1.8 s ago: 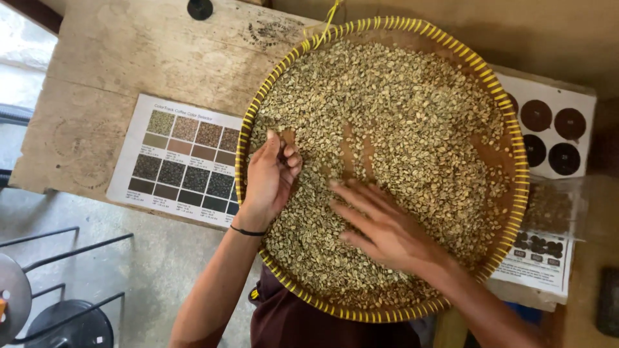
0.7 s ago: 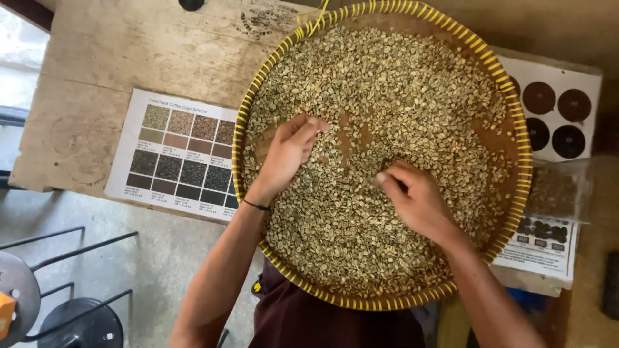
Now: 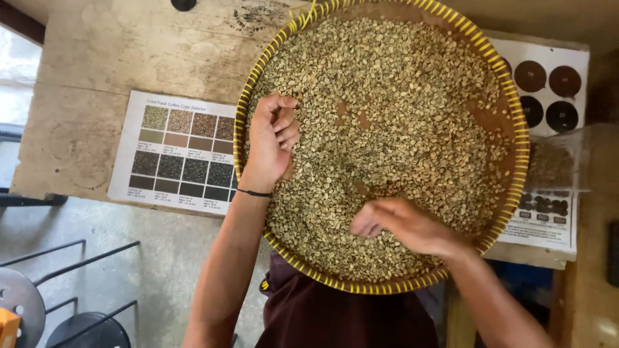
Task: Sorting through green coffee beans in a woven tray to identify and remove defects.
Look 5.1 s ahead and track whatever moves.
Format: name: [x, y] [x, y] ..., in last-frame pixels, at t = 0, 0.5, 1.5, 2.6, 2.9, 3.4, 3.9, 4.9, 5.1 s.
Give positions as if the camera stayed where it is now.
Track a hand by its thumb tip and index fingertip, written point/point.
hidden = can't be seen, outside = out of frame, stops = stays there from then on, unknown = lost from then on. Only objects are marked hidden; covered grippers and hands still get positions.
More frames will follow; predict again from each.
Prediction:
handful of defective coffee beans: [276, 120] [329, 152] [292, 123] hidden hidden hidden hidden hidden hidden
left hand: [280, 99]/[292, 105] [349, 158]/[350, 152] [311, 114]/[316, 111] [279, 172]/[276, 182] [315, 180]/[317, 184] [323, 173]/[324, 175] [322, 179]/[324, 179] [301, 186]/[313, 188] [300, 201]/[309, 202]
right hand: [367, 209]/[353, 228] [398, 145]/[387, 132] [386, 167]/[375, 159] [327, 142]/[323, 104] [346, 158]/[342, 141] [369, 184]/[362, 174] [355, 193]/[350, 187] [339, 226]/[337, 224] [336, 226]/[336, 220]

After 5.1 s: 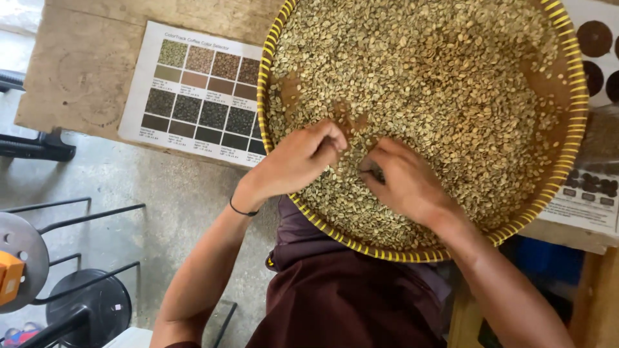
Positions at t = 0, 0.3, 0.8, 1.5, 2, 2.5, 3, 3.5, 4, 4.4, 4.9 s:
handful of defective coffee beans: hidden hidden hidden hidden [316, 168] [335, 170] [354, 171] [374, 173] hidden hidden hidden
left hand: [334, 145]/[343, 149] [321, 179]/[329, 176] [321, 164]/[323, 169] [317, 147]/[322, 146] [319, 176]/[322, 174] [332, 172]/[330, 174] [381, 227]/[385, 227] [385, 170]/[389, 173] [389, 190]/[394, 186] [388, 183]/[390, 183] [418, 176]/[419, 184]
right hand: [366, 182]/[366, 176] [375, 176]/[369, 178] [345, 177]/[338, 174] [345, 180]/[330, 169] [341, 180]/[331, 168] [385, 159]/[378, 158] [449, 151]/[444, 170] [422, 182]/[413, 176] [438, 191]/[425, 180] [447, 181]/[436, 173] [452, 177]/[454, 179]

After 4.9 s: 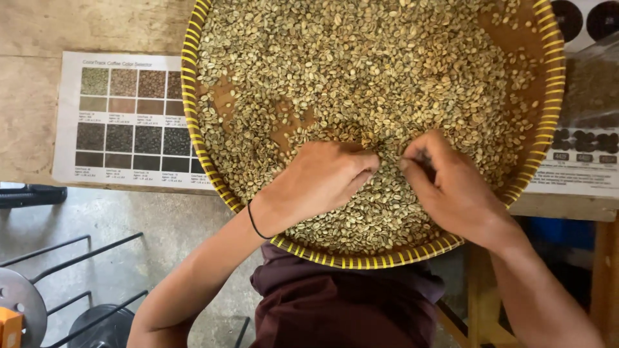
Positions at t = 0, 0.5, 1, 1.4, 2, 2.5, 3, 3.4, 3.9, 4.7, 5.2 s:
left hand: [365, 170]/[368, 179] [378, 180]/[375, 184] [365, 163]/[366, 159] [347, 106]/[367, 119] [464, 150]/[480, 50] [357, 144]/[343, 88] [370, 147]/[360, 84] [333, 111]/[304, 68] [312, 91]/[281, 54] [347, 85]/[370, 78] [376, 72]/[381, 73]
right hand: [402, 165]/[406, 166] [434, 166]/[413, 176] [395, 167]/[388, 161] [397, 146]/[382, 148] [428, 93]/[397, 92] outside outside [353, 134]/[377, 71] [295, 142]/[278, 105] [401, 75]/[393, 69] [428, 53]/[421, 49]

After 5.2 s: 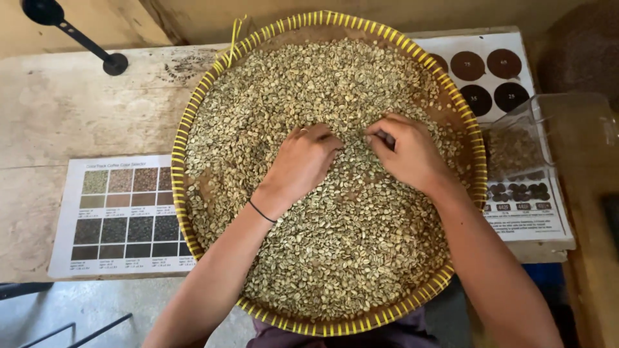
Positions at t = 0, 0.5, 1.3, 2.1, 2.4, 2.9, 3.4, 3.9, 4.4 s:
handful of defective coffee beans: hidden hidden [315, 159] hidden hidden [286, 130] [297, 175] [292, 165] hidden
left hand: [333, 154]/[338, 153] [336, 149]/[339, 148] [326, 156]/[328, 158] [330, 176]/[335, 174] [329, 167]/[335, 166] [307, 129]/[315, 122] [305, 182]/[310, 179] [303, 167]/[304, 171] [302, 131]/[306, 147]
right hand: [372, 137]/[367, 133] [375, 143]/[369, 142] [366, 176]/[363, 171] [373, 179]/[374, 172] [368, 177]/[364, 170] [353, 169]/[348, 170] [339, 171]/[334, 171] [330, 168]/[325, 169] [338, 172]/[333, 173]

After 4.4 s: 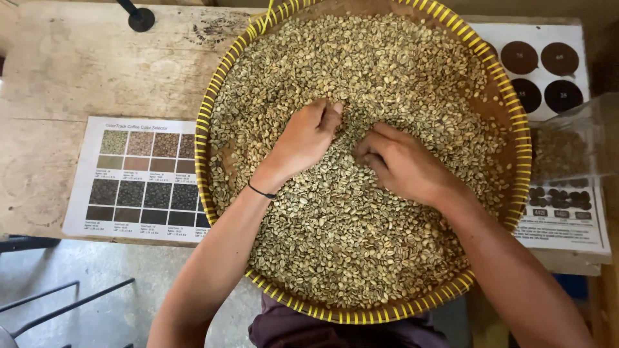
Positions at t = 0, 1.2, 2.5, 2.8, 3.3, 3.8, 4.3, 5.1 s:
handful of defective coffee beans: hidden hidden [352, 153] hidden hidden hidden hidden [326, 131]
left hand: [338, 110]/[337, 129] [340, 150]/[342, 151] [358, 102]/[380, 135] [327, 102]/[330, 128] [337, 107]/[345, 131] [324, 97]/[335, 132] [297, 80]/[304, 112] [343, 125]/[336, 132]
right hand: [370, 158]/[364, 159] [383, 130]/[381, 130] [362, 145]/[356, 151] [362, 172]/[356, 170] [356, 166]/[359, 161] [415, 114]/[411, 98] [295, 184]/[317, 129] [390, 126]/[384, 121]

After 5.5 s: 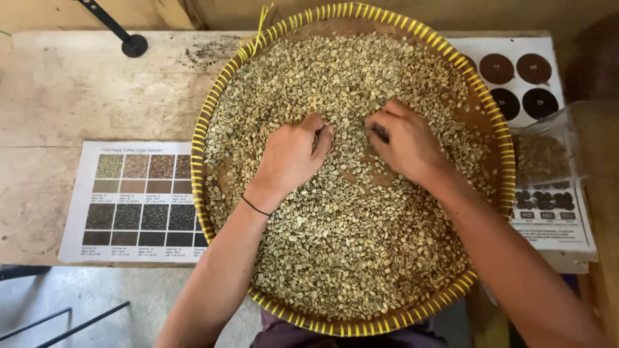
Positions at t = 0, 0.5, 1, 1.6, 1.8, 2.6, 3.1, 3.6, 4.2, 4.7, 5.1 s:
handful of defective coffee beans: [315, 141] hidden hidden hidden hidden hidden hidden [413, 179] hidden hidden hidden
left hand: [331, 135]/[327, 140] [342, 141]/[345, 141] [341, 143]/[342, 145] [362, 173]/[370, 169] [355, 170]/[358, 166] [397, 191]/[399, 186] [391, 190]/[399, 193] [421, 186]/[419, 181] [434, 198]/[452, 187] [383, 205]/[392, 150] [359, 195]/[365, 158]
right hand: [371, 137]/[370, 130] [372, 133]/[366, 126] [383, 147]/[376, 146] [393, 164]/[387, 162] [387, 166]/[385, 162] [418, 145]/[421, 139] [443, 176]/[435, 172] [417, 156]/[402, 155] [430, 154]/[413, 165] [572, 128]/[589, 182] outside/[596, 129]

